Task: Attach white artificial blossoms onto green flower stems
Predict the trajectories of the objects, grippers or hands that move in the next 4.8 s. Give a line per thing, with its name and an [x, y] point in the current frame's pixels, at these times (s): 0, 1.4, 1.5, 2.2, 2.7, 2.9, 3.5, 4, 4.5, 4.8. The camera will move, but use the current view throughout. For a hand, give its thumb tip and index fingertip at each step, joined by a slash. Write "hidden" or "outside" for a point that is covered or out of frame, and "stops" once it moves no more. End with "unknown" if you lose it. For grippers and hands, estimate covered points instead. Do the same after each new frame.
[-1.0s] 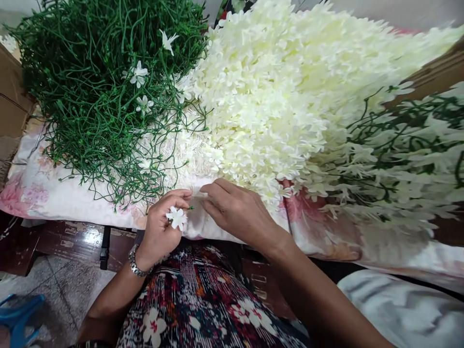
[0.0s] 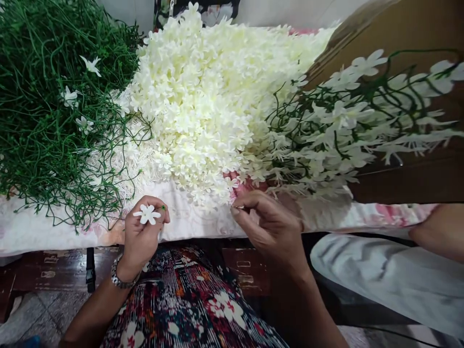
green stem with white blossom: [149, 214] [146, 217] [145, 218] [137, 223] [135, 225] [135, 226] [135, 232] [141, 238] [147, 237] [156, 242]
small white blossom: hidden [165, 217] [164, 217] [161, 221] [162, 223] [160, 224] [158, 226] [162, 229] [169, 225] [166, 227]
left hand: [164, 210]/[165, 212] [161, 217]/[162, 220] [161, 217]/[162, 221] [157, 221]/[158, 223] [154, 222]/[159, 223] [159, 223]/[159, 223] [155, 226]/[151, 214] [158, 231]/[154, 218] [158, 231]/[168, 220] [154, 241]/[169, 224]
right hand: [235, 212]/[235, 212] [175, 224]/[169, 221] [174, 222]/[168, 219] [172, 223]/[164, 220] [172, 225]/[163, 221] [169, 227]/[162, 224] [164, 241]/[160, 219] [169, 231]/[164, 229] [176, 229]/[173, 228] [175, 230]/[167, 229]

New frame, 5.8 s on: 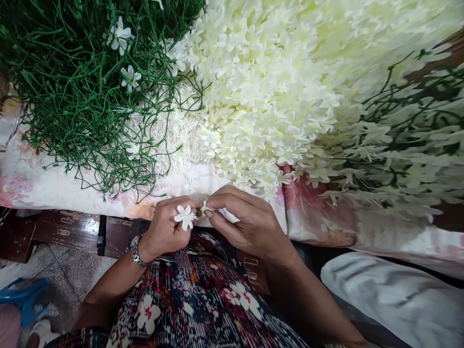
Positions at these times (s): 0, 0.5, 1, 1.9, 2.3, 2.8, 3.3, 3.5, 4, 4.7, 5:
green stem with white blossom: [186, 216] [187, 216] [189, 217] [187, 212] [185, 211] [186, 210] [185, 210] [184, 209] [182, 213] stops
small white blossom: [204, 208] [203, 208] [203, 209] [204, 204] [204, 202] [201, 198] [198, 198] [198, 197] [201, 202] stops
left hand: [188, 218]/[194, 223] [188, 220]/[188, 225] [186, 222]/[187, 225] [186, 214]/[190, 222] [187, 212]/[201, 212] [189, 211]/[199, 209] [187, 211]/[195, 212] [187, 211]/[197, 210] [187, 213]/[199, 212] [187, 210]/[196, 213] [186, 212]/[190, 219]
right hand: [211, 213]/[205, 211] [211, 212]/[204, 211] [210, 212]/[203, 212] [209, 213]/[206, 202] [210, 212]/[207, 206] [204, 203]/[200, 201] [202, 204]/[196, 202] [205, 205]/[198, 199] [214, 211]/[202, 205] [213, 212]/[201, 206] [208, 210]/[200, 206]

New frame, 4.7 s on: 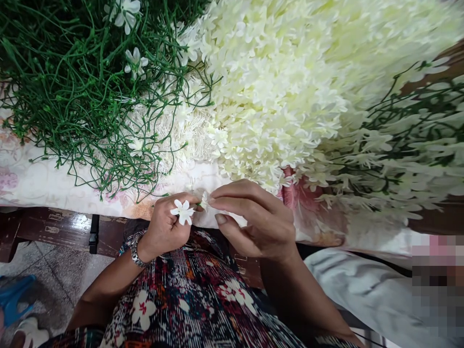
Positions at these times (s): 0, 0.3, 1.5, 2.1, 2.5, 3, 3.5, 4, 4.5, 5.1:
green stem with white blossom: [183, 211] [184, 211] [191, 212] [188, 218] [194, 228] [194, 221] [192, 217] [194, 215] [196, 213] [195, 211]
small white blossom: [204, 201] [204, 203] [203, 203] [210, 205] [215, 207] [213, 204] [207, 201] [206, 200] stops
left hand: [191, 212]/[201, 216] [190, 214]/[195, 221] [193, 215]/[191, 225] [194, 216]/[207, 212] [200, 218]/[211, 203] [196, 216]/[208, 209] [195, 213]/[205, 211] [193, 212]/[202, 214] [194, 211]/[202, 210] [192, 210]/[200, 210]
right hand: [220, 215]/[211, 210] [214, 213]/[208, 209] [213, 206]/[206, 210] [220, 214]/[216, 207] [226, 214]/[223, 210] [223, 208]/[219, 209] [217, 205]/[212, 206] [215, 204]/[210, 205] [213, 202]/[208, 201] [210, 202]/[208, 200]

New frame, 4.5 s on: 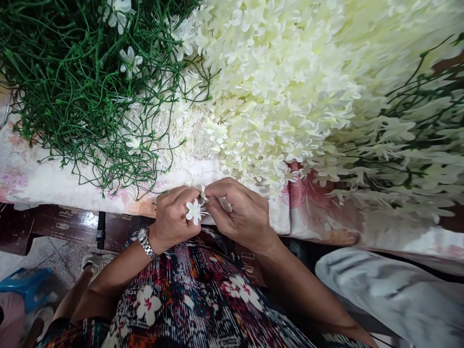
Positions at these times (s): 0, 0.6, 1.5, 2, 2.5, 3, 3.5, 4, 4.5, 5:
green stem with white blossom: [194, 210] [193, 208] [188, 209] [187, 209] [186, 209] [182, 203] [177, 199] [181, 201] [180, 197] [179, 196]
small white blossom: [203, 194] [203, 193] [208, 197] [204, 197] [201, 196] [202, 196] [205, 202] [206, 211] stops
left hand: [192, 208]/[200, 207] [190, 207]/[198, 206] [197, 204]/[203, 206] [193, 205]/[199, 210] [190, 207]/[197, 211] [193, 202]/[198, 206] [201, 208]/[198, 212] [194, 217]/[198, 224] [191, 217]/[192, 220] [193, 216]/[194, 218]
right hand: [210, 199]/[205, 198] [208, 199]/[204, 197] [212, 200]/[210, 199] [208, 201]/[206, 201] [205, 201]/[202, 201] [208, 202]/[203, 195] [225, 217]/[220, 207] [216, 218]/[212, 218] [213, 217]/[211, 218] [212, 215]/[207, 217]

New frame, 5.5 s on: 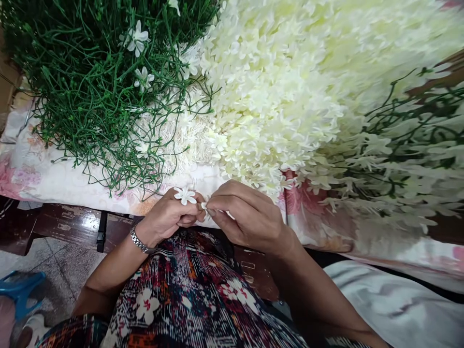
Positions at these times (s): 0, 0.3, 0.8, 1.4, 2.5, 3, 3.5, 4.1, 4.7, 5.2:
green stem with white blossom: [186, 196] [187, 199] [193, 212] [203, 211] hidden hidden hidden hidden hidden hidden
small white blossom: [205, 207] [204, 207] [221, 209] [223, 203] hidden hidden hidden hidden hidden hidden
thin green forked stem: hidden hidden hidden hidden hidden hidden [169, 157] [226, 186] [161, 185] [189, 193]
left hand: [200, 216]/[199, 214] [206, 214]/[201, 216] [211, 211]/[218, 217] [213, 210]/[216, 219] [175, 210]/[192, 197] [150, 206]/[158, 199] [148, 192]/[154, 183] [208, 226]/[217, 197] [177, 183]/[188, 177] [205, 197]/[210, 194]
right hand: [212, 210]/[208, 211] [211, 212]/[208, 212] [233, 225]/[231, 206] [230, 208]/[225, 207] unknown

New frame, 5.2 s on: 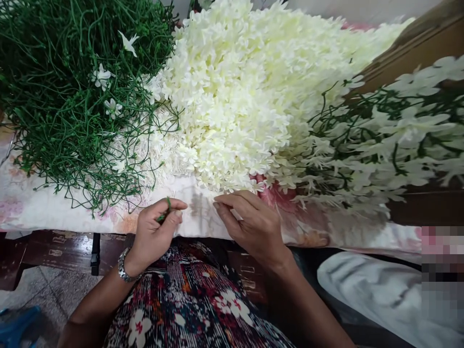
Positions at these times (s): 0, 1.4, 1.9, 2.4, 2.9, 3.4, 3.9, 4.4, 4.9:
thin green forked stem: [166, 209] [126, 212] [138, 223] [157, 244] [149, 223] [138, 221] [147, 225] [152, 227] [164, 241]
small white blossom: hidden [151, 213] [159, 217] [168, 220] [166, 228] [160, 225] [168, 229] [180, 227] [181, 233]
left hand: [180, 212]/[185, 208] [145, 213]/[138, 221] [152, 222]/[154, 222] [161, 233]/[169, 229] [162, 228]/[164, 229] [155, 223]/[155, 226] [163, 228]/[162, 233] [161, 230]/[170, 225] [171, 237]/[184, 229]
right hand: [220, 206]/[216, 204] [181, 209]/[175, 210] [173, 224]/[166, 223] [175, 223]/[171, 223] [173, 227]/[168, 227] [158, 251]/[159, 210] [171, 234]/[166, 229] [183, 231]/[176, 226] [191, 236]/[180, 232]

